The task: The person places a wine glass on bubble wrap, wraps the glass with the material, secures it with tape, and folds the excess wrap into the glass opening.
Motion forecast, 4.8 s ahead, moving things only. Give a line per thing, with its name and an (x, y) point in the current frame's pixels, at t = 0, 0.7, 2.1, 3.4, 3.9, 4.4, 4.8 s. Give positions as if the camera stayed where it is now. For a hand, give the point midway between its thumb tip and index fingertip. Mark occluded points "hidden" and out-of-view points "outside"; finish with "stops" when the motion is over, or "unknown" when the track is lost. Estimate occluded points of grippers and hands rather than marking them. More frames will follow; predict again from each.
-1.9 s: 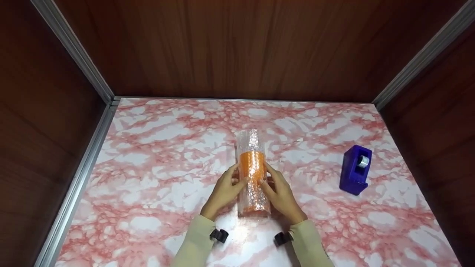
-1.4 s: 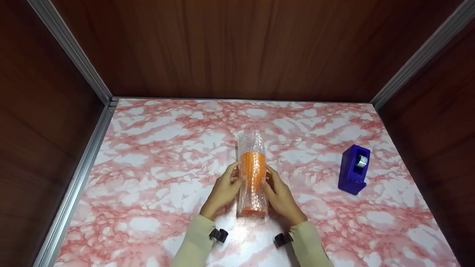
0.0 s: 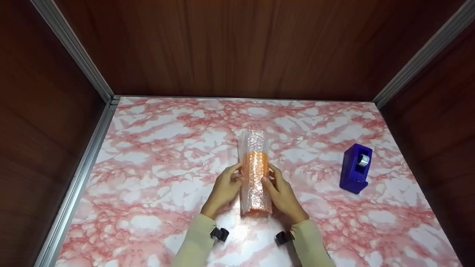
left hand: (246, 167) (247, 168) (251, 167) (252, 167) (256, 167) stops

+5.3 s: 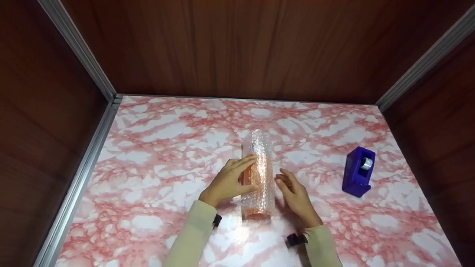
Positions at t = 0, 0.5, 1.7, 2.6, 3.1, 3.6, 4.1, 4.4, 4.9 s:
piece of clear tape: hidden hidden hidden hidden (365, 188) (364, 190) (357, 192) (351, 194) (332, 185)
right hand: (282, 173) (323, 174) (371, 177) (374, 180) (373, 187) (368, 190) (358, 193) (355, 191) (337, 181)

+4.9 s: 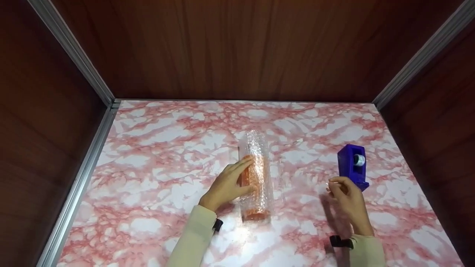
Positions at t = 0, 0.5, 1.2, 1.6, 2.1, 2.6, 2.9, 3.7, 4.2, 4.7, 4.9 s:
orange glass in bubble wrap: (255, 179) (256, 179) (258, 178) (260, 179) (261, 178) (261, 179) (260, 179) (258, 178) (260, 175) (263, 165) (264, 161)
piece of clear tape: (330, 184) (308, 174) (266, 172) (256, 172) hidden hidden hidden hidden hidden hidden hidden
left hand: (258, 172) (260, 172) (263, 171) (266, 169) (269, 170) (271, 170) (269, 171) (264, 172) (259, 166) stops
right hand: (333, 179) (311, 171) (269, 171) (259, 174) (263, 172) (269, 175) (269, 172) (265, 168) (265, 166) (268, 162) (270, 165)

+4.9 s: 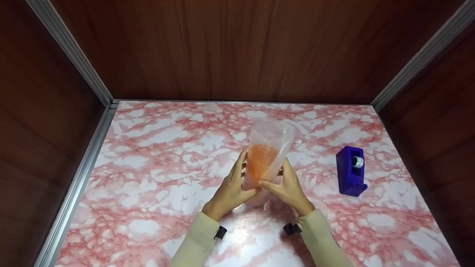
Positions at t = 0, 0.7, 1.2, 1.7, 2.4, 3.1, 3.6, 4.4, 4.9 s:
left hand: (258, 167) (258, 171) (261, 170) (265, 171) (264, 175) (264, 173) (261, 170) (265, 181) (258, 187)
right hand: (269, 166) (275, 172) (286, 169) (285, 170) (284, 169) (273, 174) (270, 176) (267, 178) (267, 185)

